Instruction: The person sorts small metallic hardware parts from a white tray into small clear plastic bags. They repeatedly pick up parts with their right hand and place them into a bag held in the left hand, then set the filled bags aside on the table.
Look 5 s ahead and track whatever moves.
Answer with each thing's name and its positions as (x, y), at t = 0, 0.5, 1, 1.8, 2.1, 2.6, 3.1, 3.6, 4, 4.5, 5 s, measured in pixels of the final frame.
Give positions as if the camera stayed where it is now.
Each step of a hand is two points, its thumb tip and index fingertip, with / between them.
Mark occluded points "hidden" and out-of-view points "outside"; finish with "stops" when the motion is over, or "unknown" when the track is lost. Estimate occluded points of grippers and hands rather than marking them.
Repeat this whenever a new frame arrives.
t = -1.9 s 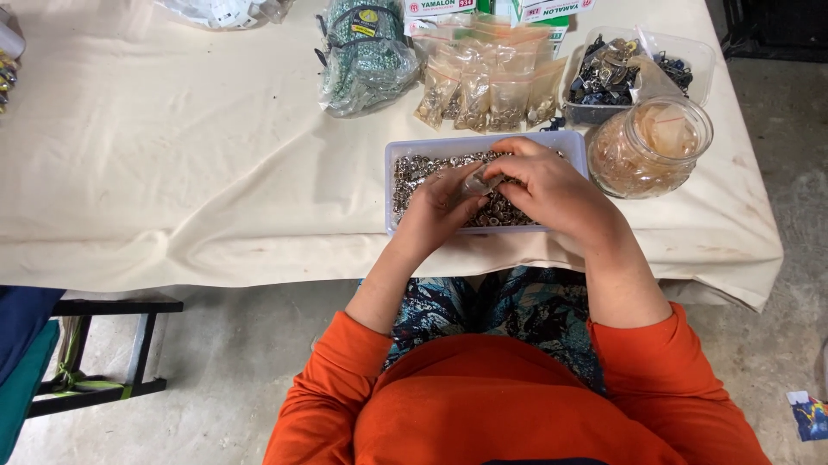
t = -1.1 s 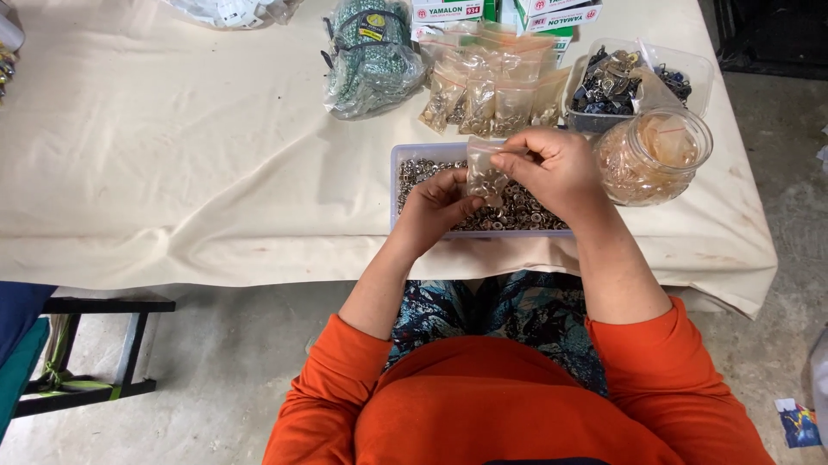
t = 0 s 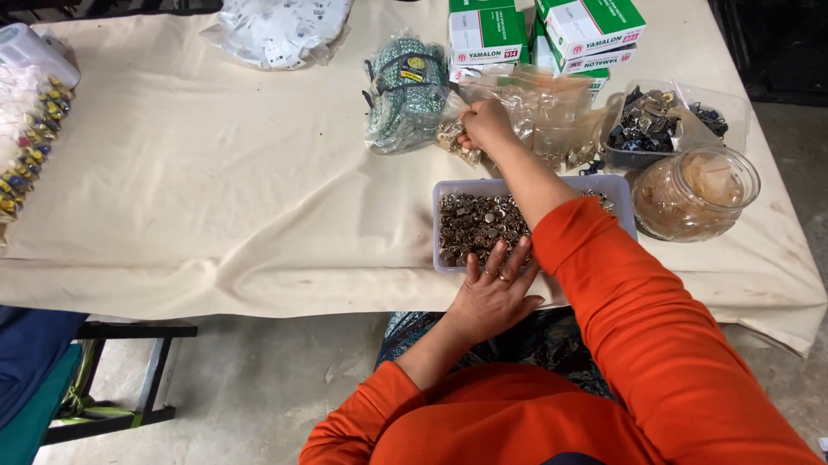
small clear zip bag: hidden hidden hidden (781, 163) (634, 229) (585, 259) (552, 235) (570, 241) (570, 281) (527, 237) (522, 220)
left hand: (545, 297)/(546, 257) (547, 296)/(552, 258) (548, 300)/(549, 258) (562, 303)/(559, 255) (604, 278)/(579, 202) (585, 253)/(597, 261) (553, 224)/(569, 237) (577, 239)/(576, 242) (576, 274)/(592, 258) (538, 259)/(534, 215) (537, 241)/(527, 196)
right hand: (465, 112)/(463, 116) (471, 125)/(476, 110) (720, 139)/(726, 136) (822, 179)/(819, 182) (669, 228)/(669, 230) (632, 234)/(617, 241) (576, 253)/(570, 260) (589, 255)/(588, 232) (583, 288)/(568, 295) (580, 225)/(569, 208) (561, 225)/(554, 215)

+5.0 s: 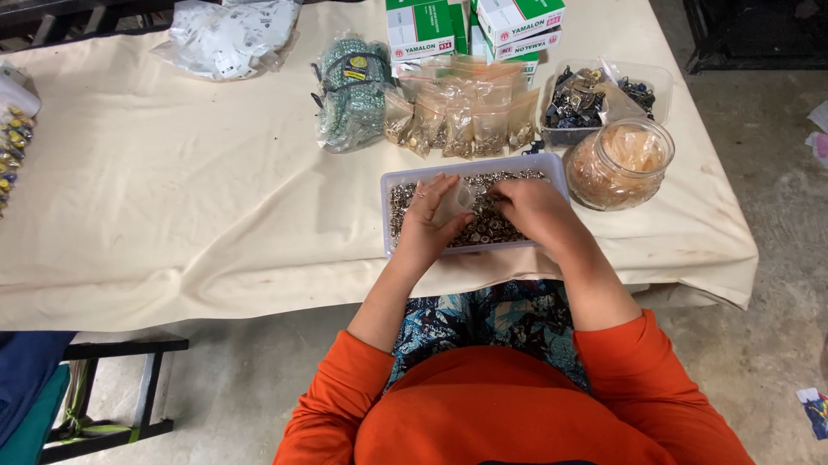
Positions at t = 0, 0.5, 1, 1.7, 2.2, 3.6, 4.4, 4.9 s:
right hand: (496, 204)/(490, 196) (511, 194)/(505, 185) (477, 202)/(472, 184) (504, 199)/(501, 196) (503, 178)/(498, 175) (504, 223)/(502, 206) (484, 198)/(478, 184) (494, 227)/(491, 207)

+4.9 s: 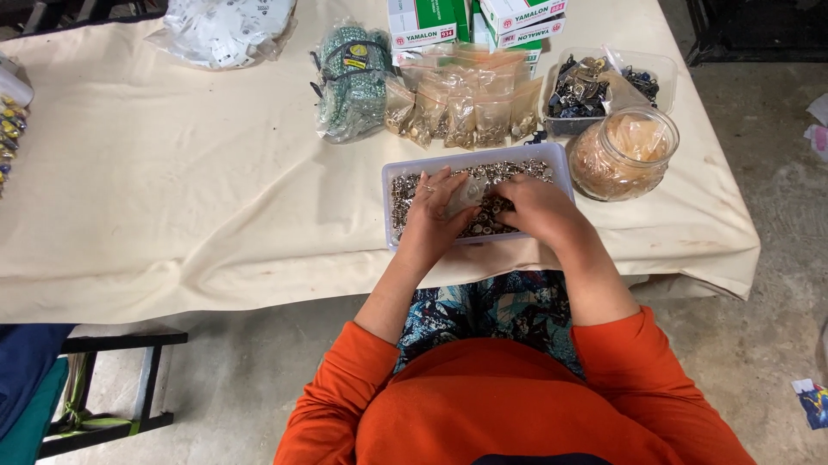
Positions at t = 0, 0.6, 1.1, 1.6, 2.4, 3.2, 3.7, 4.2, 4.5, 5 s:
right hand: (498, 217)/(494, 197) (504, 189)/(498, 182) (484, 187)/(477, 177) (509, 217)/(509, 207) (483, 187)/(476, 181) (508, 195)/(501, 184) (489, 193)/(486, 182) (488, 185)/(478, 176) (499, 213)/(494, 201) (508, 190)/(501, 180)

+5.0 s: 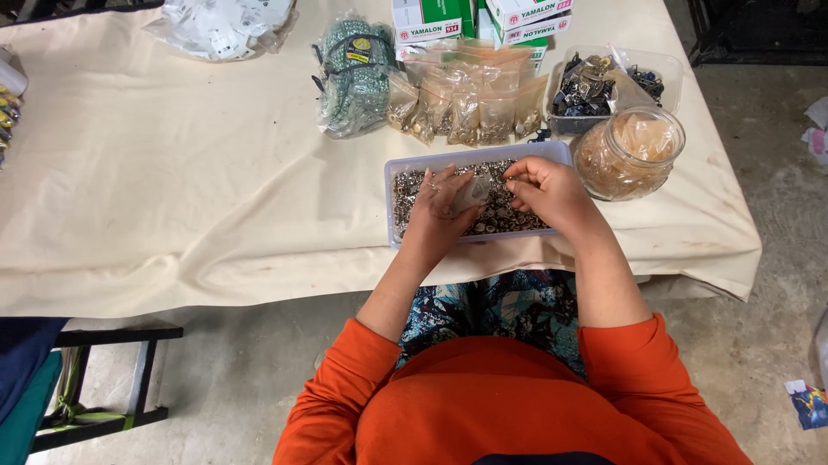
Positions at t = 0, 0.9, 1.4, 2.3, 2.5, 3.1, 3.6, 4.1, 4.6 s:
right hand: (513, 188)/(506, 177) (494, 185)/(482, 174) (483, 182)/(474, 178) (501, 206)/(497, 199) (508, 188)/(500, 184) (497, 181)/(489, 177) (483, 191)/(475, 181) (507, 211)/(498, 197) (514, 188)/(506, 177)

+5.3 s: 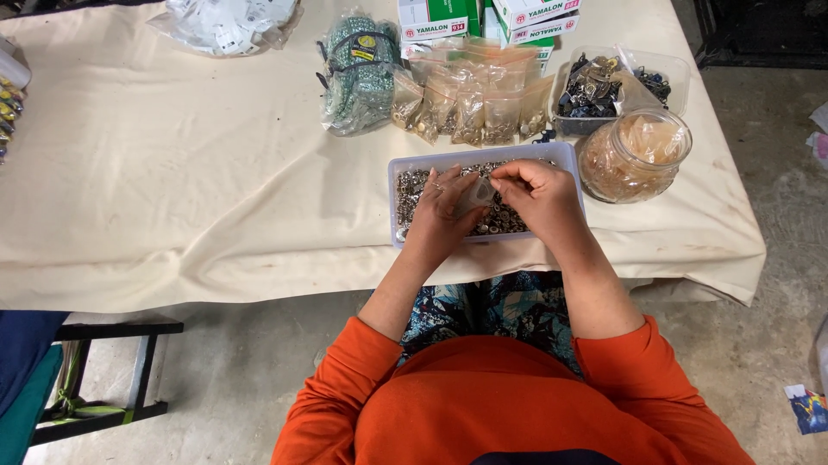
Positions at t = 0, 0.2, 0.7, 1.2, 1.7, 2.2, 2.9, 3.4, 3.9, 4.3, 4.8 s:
small clear zip bag: (476, 194) (475, 195) (477, 194) (477, 194) (476, 195) (477, 195) (477, 194) (478, 193) (478, 194) (489, 181) (489, 124)
right hand: (500, 185)/(494, 175) (494, 187)/(487, 177) (508, 209)/(506, 198) (513, 189)/(509, 187) (497, 191)/(493, 183) (504, 190)/(497, 180) (518, 186)/(511, 183) (506, 183)/(500, 177) (495, 196)/(486, 192) (499, 173)/(498, 143) (509, 120)/(509, 116)

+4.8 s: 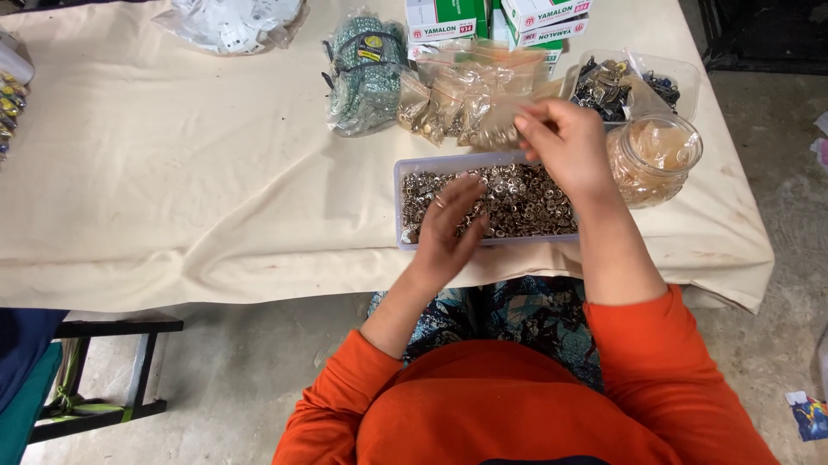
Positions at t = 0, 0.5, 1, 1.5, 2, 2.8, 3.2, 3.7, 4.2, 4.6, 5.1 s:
small clear zip bag: (498, 127) (418, 118) (421, 115) stops
small clear zip bag: hidden hidden hidden hidden (688, 138) (503, 246) (488, 223) (482, 220) (492, 241) (500, 263) (493, 286)
left hand: (488, 218)/(487, 186) (502, 291)/(510, 275) (499, 287)/(511, 269) (500, 288)/(513, 270) (500, 290)/(512, 273) (501, 233)/(510, 219) (467, 198)/(489, 184) (499, 217)/(492, 221) (504, 230)/(506, 223) (503, 248)/(519, 225) (514, 307)/(525, 283)
right hand: (518, 122)/(518, 119) (428, 113)/(426, 115) (440, 122)/(443, 112) (679, 110)/(712, 117) (718, 125)/(723, 129) (512, 248)/(518, 212) (507, 232)/(508, 242) (526, 224)/(519, 205) (513, 240)/(505, 232) (513, 257)/(500, 244) (515, 304)/(508, 311)

